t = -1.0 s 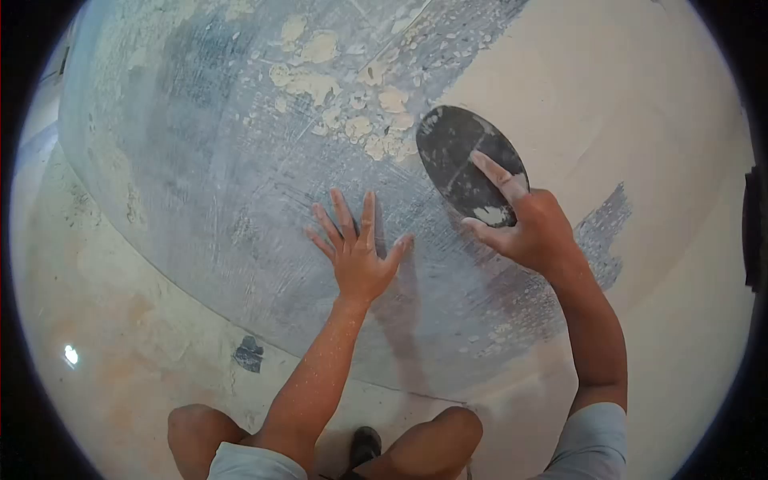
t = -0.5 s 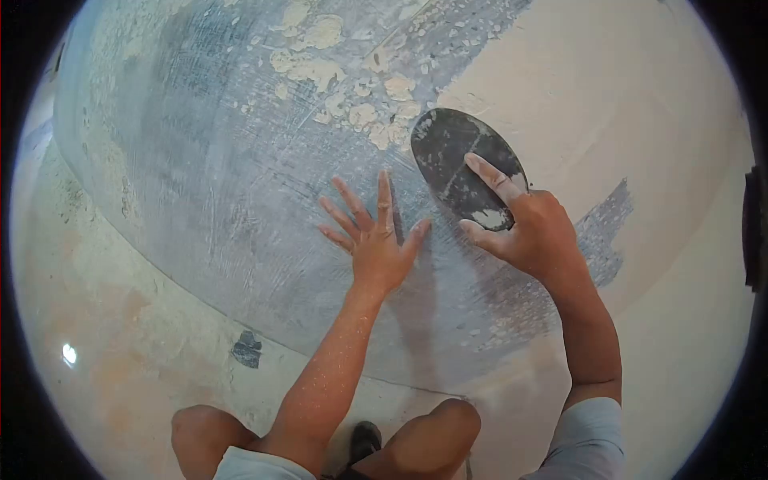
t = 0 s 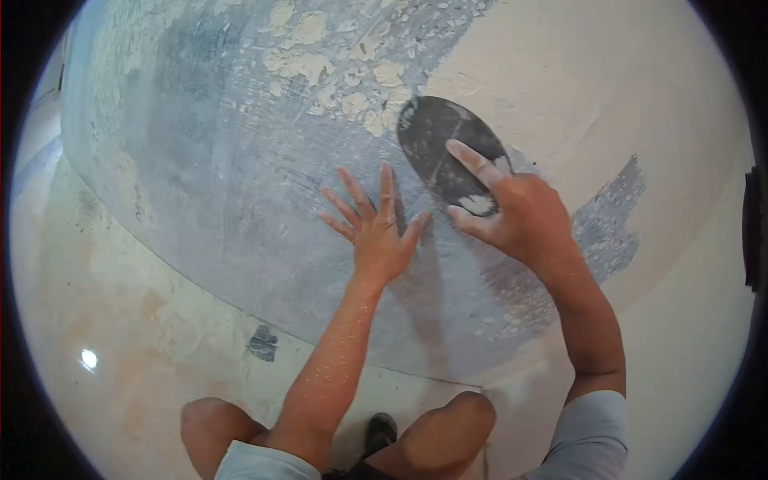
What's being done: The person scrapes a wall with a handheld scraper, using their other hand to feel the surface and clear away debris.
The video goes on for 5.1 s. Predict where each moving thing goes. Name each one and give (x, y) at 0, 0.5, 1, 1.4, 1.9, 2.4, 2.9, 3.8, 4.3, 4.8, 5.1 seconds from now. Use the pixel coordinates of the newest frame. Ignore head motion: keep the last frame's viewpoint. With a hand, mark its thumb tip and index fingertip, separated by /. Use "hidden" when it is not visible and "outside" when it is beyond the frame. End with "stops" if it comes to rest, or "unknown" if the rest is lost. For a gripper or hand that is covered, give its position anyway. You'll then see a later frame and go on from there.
dark oval scraper: (455, 155) (449, 172) (425, 174) (424, 192) (437, 184) (446, 177) (443, 173) (443, 160) (451, 158) stops
right hand: (465, 217)/(462, 145) (448, 237)/(458, 168) (405, 235)/(441, 169) (400, 237)/(438, 175) (416, 235)/(451, 190) (417, 224)/(446, 180) (420, 221)/(443, 177) (433, 212)/(445, 165) (443, 209)/(452, 162) stops

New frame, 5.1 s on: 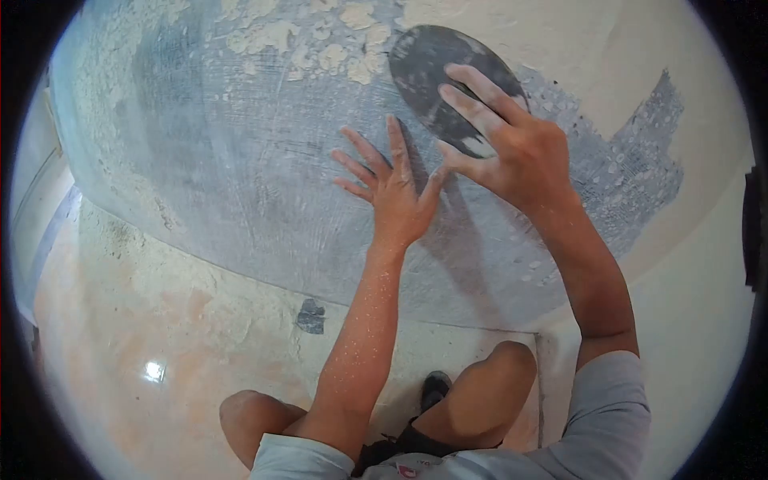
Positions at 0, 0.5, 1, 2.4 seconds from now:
dark oval scraper: (457, 91) (473, 94) stops
right hand: (461, 146)/(454, 94) (468, 147)/(463, 95) (473, 154)/(471, 101) (465, 156)/(468, 106)

